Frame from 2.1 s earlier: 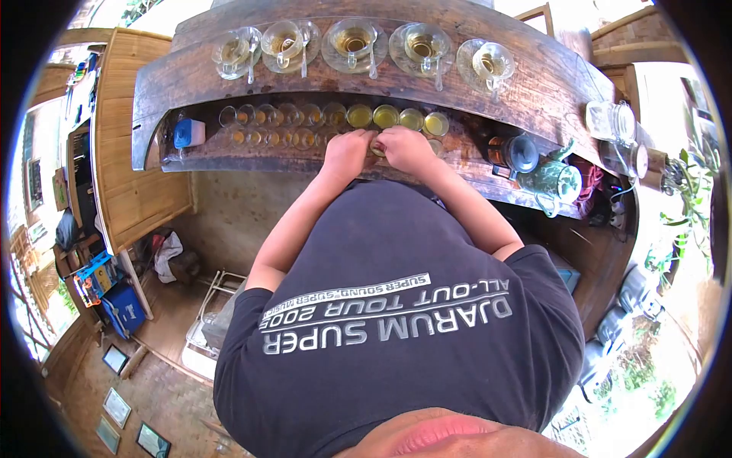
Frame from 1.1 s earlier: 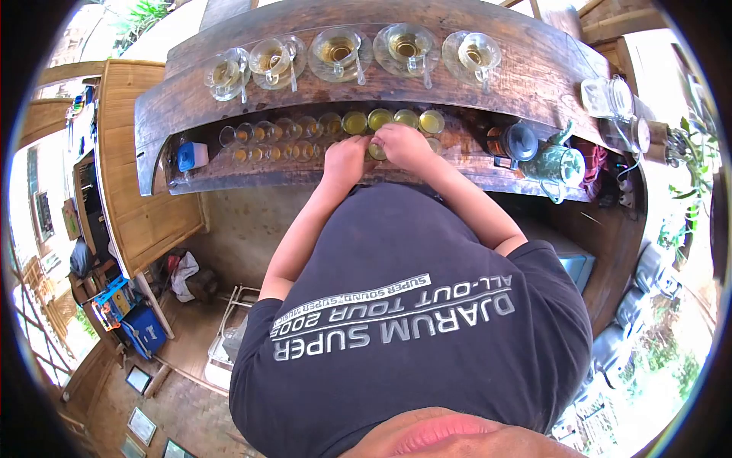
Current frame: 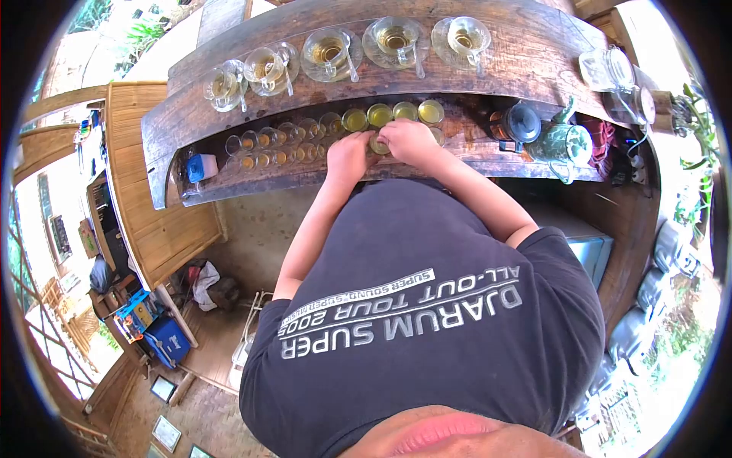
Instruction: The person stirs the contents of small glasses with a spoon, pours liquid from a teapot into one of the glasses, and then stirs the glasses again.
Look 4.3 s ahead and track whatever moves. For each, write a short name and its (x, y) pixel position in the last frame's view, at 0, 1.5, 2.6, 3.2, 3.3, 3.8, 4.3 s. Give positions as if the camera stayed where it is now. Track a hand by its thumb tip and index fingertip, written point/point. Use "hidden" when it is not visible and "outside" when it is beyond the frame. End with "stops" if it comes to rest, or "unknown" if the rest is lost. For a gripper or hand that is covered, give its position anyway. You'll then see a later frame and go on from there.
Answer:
small metal spoon: (380, 141) (388, 143) (379, 144) (414, 159) (435, 163) (468, 157) (467, 133)
left hand: (378, 155)/(373, 132) (370, 153)/(367, 137) (370, 156)/(372, 133) (372, 159)/(373, 128) (373, 159)/(373, 130) (421, 182)/(429, 166) (482, 190)/(490, 176)
right hand: (380, 140)/(385, 140) (378, 143)/(383, 143) (376, 143)/(380, 143) (421, 165)/(425, 162) (446, 171)/(445, 168) (471, 168)/(474, 162) (520, 187)/(526, 179)

